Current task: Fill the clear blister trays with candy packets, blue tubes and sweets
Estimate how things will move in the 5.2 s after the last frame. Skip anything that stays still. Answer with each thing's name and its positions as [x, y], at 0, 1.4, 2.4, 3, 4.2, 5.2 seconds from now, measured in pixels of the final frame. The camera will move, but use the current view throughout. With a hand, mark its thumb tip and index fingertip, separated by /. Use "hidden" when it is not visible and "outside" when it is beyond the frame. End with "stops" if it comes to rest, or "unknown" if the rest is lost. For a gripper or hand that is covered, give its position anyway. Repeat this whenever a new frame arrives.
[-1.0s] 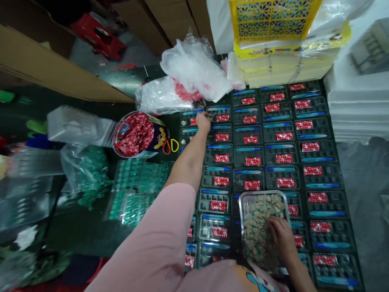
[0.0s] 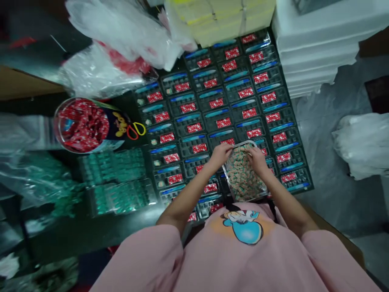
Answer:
small beige-green sweet: hidden hidden [239, 163] [236, 168] [237, 172] [177, 111]
left hand: [233, 151]/[235, 149] [234, 150]/[239, 145] [237, 167]/[234, 163] [237, 171]/[234, 167] [238, 176]/[235, 171] [177, 113]/[178, 112]
right hand: [246, 155]/[244, 154] [241, 148]/[238, 146] [242, 164]/[242, 162] [243, 172]/[241, 168] [241, 174]/[239, 172] [243, 167]/[241, 166]

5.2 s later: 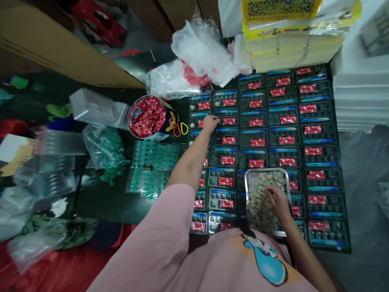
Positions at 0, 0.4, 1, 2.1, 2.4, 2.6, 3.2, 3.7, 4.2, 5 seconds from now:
left hand: [218, 122]/[219, 121] [218, 123]/[218, 121] [215, 122]/[216, 119] [211, 118]/[212, 118] [215, 120]/[215, 119] [216, 123]/[216, 121] [218, 123]/[220, 121] [217, 124]/[220, 122] [240, 149]/[243, 145] [256, 190]/[258, 187]
right hand: [268, 193]/[265, 190] [270, 191]/[268, 188] [271, 191]/[268, 189] [270, 192]/[267, 189] [269, 191]/[266, 190] [269, 191]/[266, 190] [270, 191]/[267, 189] [271, 191]/[268, 189] [275, 190]/[272, 186] [266, 184]/[264, 182]

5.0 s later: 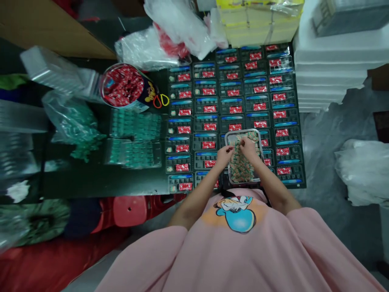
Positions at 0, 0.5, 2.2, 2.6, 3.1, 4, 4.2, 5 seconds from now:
small beige-green sweet: hidden hidden hidden hidden [240, 146] [232, 152] [224, 144] [198, 109]
left hand: [234, 151]/[235, 148] [238, 152]/[238, 148] [234, 156]/[231, 154] [229, 154]/[227, 152] [229, 154]/[228, 151] [234, 154]/[232, 151] [226, 145]/[224, 143] [199, 112]/[199, 111]
right hand: [243, 145]/[240, 144] [240, 153]/[239, 151] [236, 154]/[235, 154] [242, 140]/[238, 138] [240, 145]/[239, 145] [235, 152]/[235, 152] [234, 151]/[234, 151] [238, 151]/[238, 151]

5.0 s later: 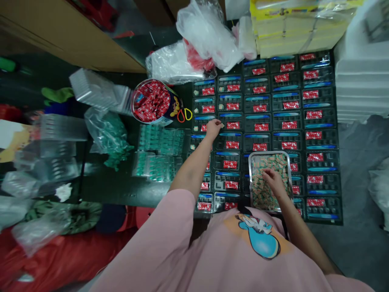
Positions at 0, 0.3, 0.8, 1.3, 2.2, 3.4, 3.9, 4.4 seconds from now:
left hand: [222, 126]/[222, 124] [221, 126]/[224, 126] [220, 125]/[222, 123] [226, 128]/[228, 124] [261, 162]/[265, 161] [262, 174]/[260, 166] [260, 176]/[259, 172] [254, 176]/[251, 173]
right hand: [263, 173]/[262, 171] [264, 174]/[262, 171] [266, 174]/[264, 172] [274, 172]/[272, 169] [273, 172]/[272, 171] [265, 170]/[262, 165] [264, 173]/[261, 171] [260, 162]/[258, 161]

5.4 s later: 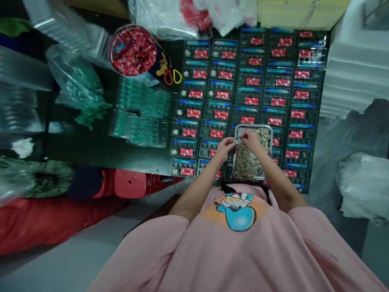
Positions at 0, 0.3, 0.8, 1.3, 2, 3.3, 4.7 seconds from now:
small beige-green sweet: [239, 140] [241, 142] [244, 144] [243, 144] [205, 113] [208, 113] [209, 113]
left hand: [236, 144]/[233, 140] [240, 144]/[238, 139] [242, 144]/[240, 141] [240, 145]/[238, 141] [207, 114]/[205, 112] [208, 114]/[211, 116] [246, 142]/[247, 141]
right hand: [242, 138]/[241, 138] [243, 142]/[243, 142] [246, 144]/[244, 144] [243, 146]/[243, 145] [246, 149]/[246, 148] [257, 149]/[256, 149] [252, 143]/[253, 144]

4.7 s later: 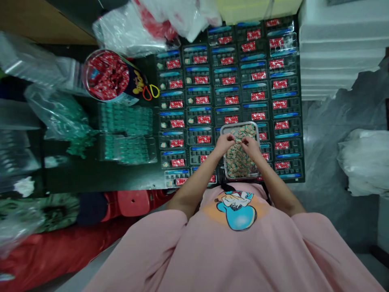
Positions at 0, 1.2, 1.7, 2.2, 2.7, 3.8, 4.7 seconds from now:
small beige-green sweet: hidden hidden hidden hidden hidden [236, 134] [233, 145]
left hand: [234, 143]/[234, 141] [234, 148]/[233, 147] [237, 149]/[235, 146] [235, 150]/[234, 149] [232, 149]/[231, 148] [230, 150]/[229, 148] [233, 148]/[232, 146]

